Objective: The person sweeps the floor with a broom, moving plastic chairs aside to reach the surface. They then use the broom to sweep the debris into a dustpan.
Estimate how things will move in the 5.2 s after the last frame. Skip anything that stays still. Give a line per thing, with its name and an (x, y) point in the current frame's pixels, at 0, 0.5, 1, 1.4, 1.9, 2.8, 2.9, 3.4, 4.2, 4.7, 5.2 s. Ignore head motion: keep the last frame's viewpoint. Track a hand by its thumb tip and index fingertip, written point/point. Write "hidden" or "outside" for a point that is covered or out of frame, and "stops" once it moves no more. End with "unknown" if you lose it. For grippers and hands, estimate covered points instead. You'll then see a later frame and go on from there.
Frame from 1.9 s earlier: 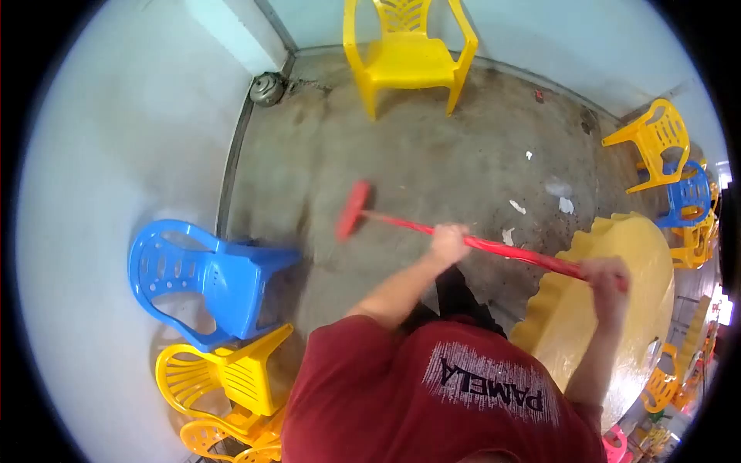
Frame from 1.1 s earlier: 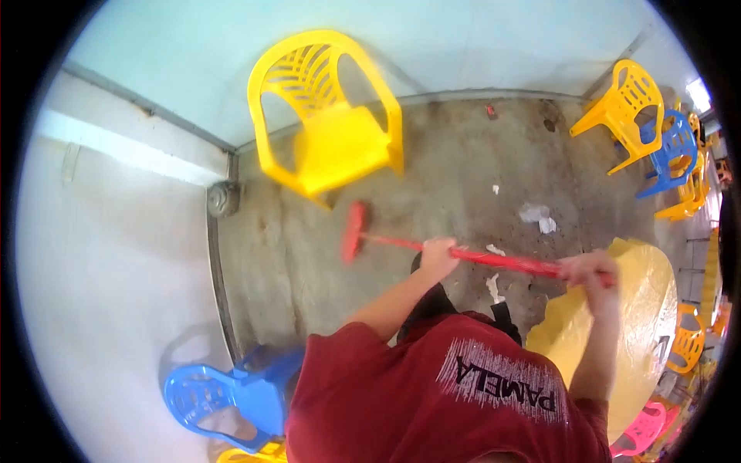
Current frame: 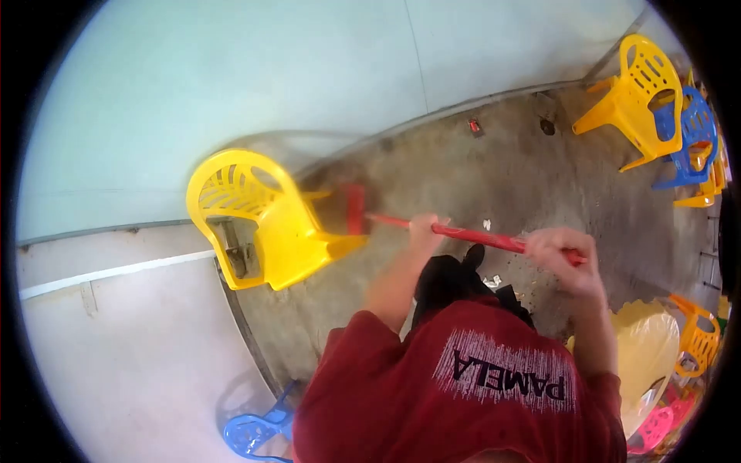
red broom: (449, 231) (573, 182) (629, 189) (679, 246) (670, 260) (621, 309) (629, 300) (636, 306) (644, 279) (650, 262) (659, 220)
left hand: (456, 222)/(435, 235) (573, 209)/(564, 205) (614, 208)/(600, 203) (656, 265)/(649, 252) (636, 281)/(638, 263) (582, 317)/(589, 304) (595, 304)/(602, 293) (605, 312)/(610, 303) (617, 283)/(623, 277) (611, 266)/(617, 254) (635, 222)/(638, 217)
right hand: (547, 251)/(549, 259) (719, 231)/(713, 246) (712, 230)/(709, 243) unknown

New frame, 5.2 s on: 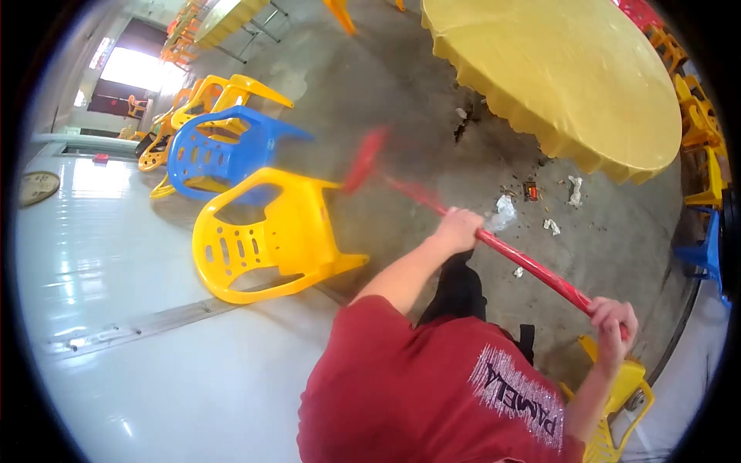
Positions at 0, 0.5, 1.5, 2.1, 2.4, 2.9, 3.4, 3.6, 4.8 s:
red broom: (484, 236) (455, 198) (546, 419) (513, 399) (525, 336) (564, 269) (560, 268) (544, 316) (560, 358)
left hand: (485, 234)/(472, 232) (452, 206)/(437, 204) (528, 420)/(529, 417) (502, 417)/(506, 411) (506, 349)/(510, 341) (551, 270)/(551, 257) (549, 267)/(546, 255) (533, 335)/(534, 329) (544, 366)/(546, 356)
right hand: (610, 321)/(609, 325) (581, 245)/(578, 257) outside outside (505, 453)/(501, 452) (561, 363)/(559, 361) (556, 361)/(553, 359) (528, 453)/(525, 452) outside

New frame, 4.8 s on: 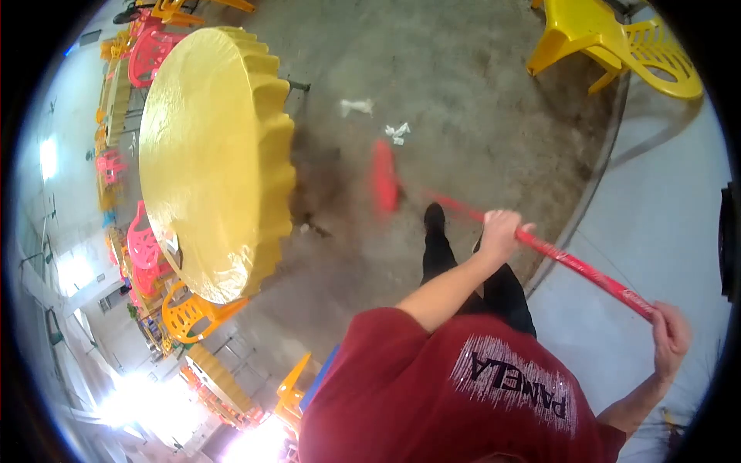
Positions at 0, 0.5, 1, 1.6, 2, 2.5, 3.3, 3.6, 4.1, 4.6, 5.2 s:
red broom: (509, 230) (536, 261) (565, 196) (394, 96) (424, 85) (473, 35) (404, 17) (397, 42) (361, 69) (328, 95) (432, 59)
left hand: (530, 229)/(514, 230) (550, 263)/(539, 261) (595, 221)/(586, 216) (410, 107)/(396, 109) (464, 90)/(450, 94) (515, 48)/(505, 50) (430, 15)/(419, 20) (432, 37)/(424, 40) (380, 67)/(379, 68) (333, 111)/(327, 114) (468, 19)/(465, 18)
right hand: (658, 313)/(659, 309) (669, 325)/(666, 327) (697, 318)/(689, 329) (536, 107)/(533, 108) (625, 108)/(620, 114) (673, 74)/(670, 83) outside outside (456, 31)/(457, 34) (383, 59)/(383, 59) (639, 56)/(636, 49)

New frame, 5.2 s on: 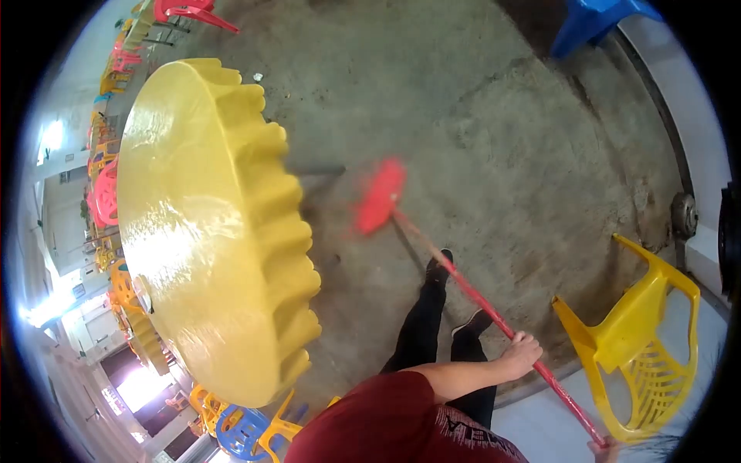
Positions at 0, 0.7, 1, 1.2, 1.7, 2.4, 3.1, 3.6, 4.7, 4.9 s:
red broom: (480, 303) (518, 251) (457, 149) (524, 129) (363, 2) outside outside outside (194, 17) (175, 21)
left hand: (533, 359)/(532, 355) (559, 307)/(562, 298) (468, 163)/(468, 158) (569, 158)/(568, 156) (390, 10)/(379, 13) outside/(301, 9) outside outside (251, 32)/(253, 33) (224, 31)/(225, 33)
right hand: (595, 440)/(602, 433) (634, 433)/(632, 442) (631, 270)/(639, 282) (702, 272)/(703, 288) outside/(554, 1) unknown

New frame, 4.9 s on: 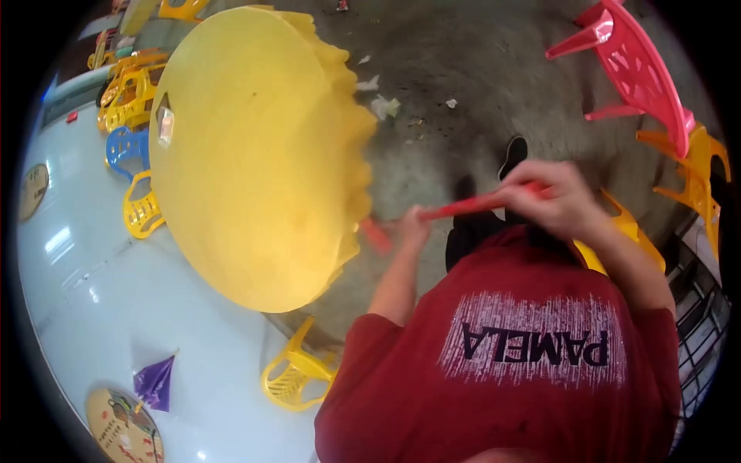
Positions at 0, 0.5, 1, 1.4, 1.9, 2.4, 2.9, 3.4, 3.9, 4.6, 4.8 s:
red broom: (435, 213) (484, 152) (532, 10) outside outside outside outside outside outside outside outside
left hand: (429, 212)/(421, 216) (479, 159)/(468, 172) (527, 48)/(520, 54) outside/(450, 3) outside outside outside outside (377, 3)/(381, 6) outside outside
right hand: (504, 198)/(508, 191) (606, 71)/(600, 77) unknown

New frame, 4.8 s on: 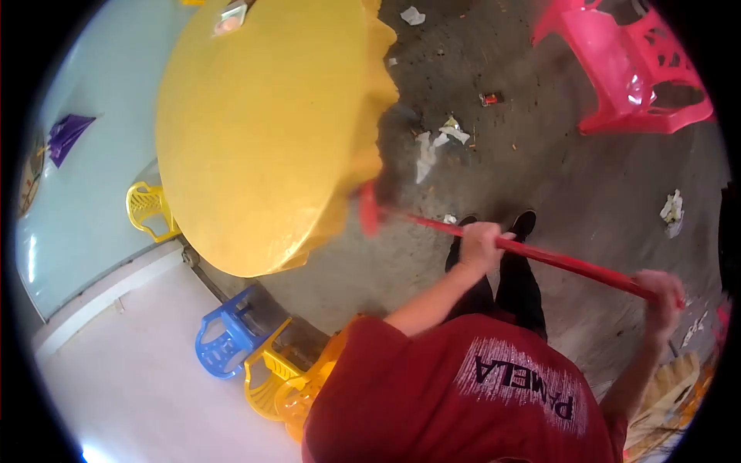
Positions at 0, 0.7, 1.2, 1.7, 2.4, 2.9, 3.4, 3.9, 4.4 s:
red broom: (501, 243) (444, 313) (606, 219) (597, 115) (601, 34) (617, 148) (636, 41) hidden outside
left hand: (513, 237)/(495, 242) (451, 289)/(443, 302) (593, 188)/(578, 203) (586, 124)/(578, 122) (592, 36)/(586, 47) (586, 148)/(590, 166) (611, 31)/(607, 48) outside outside
right hand: (659, 288)/(652, 288) (504, 329)/(499, 330) unknown

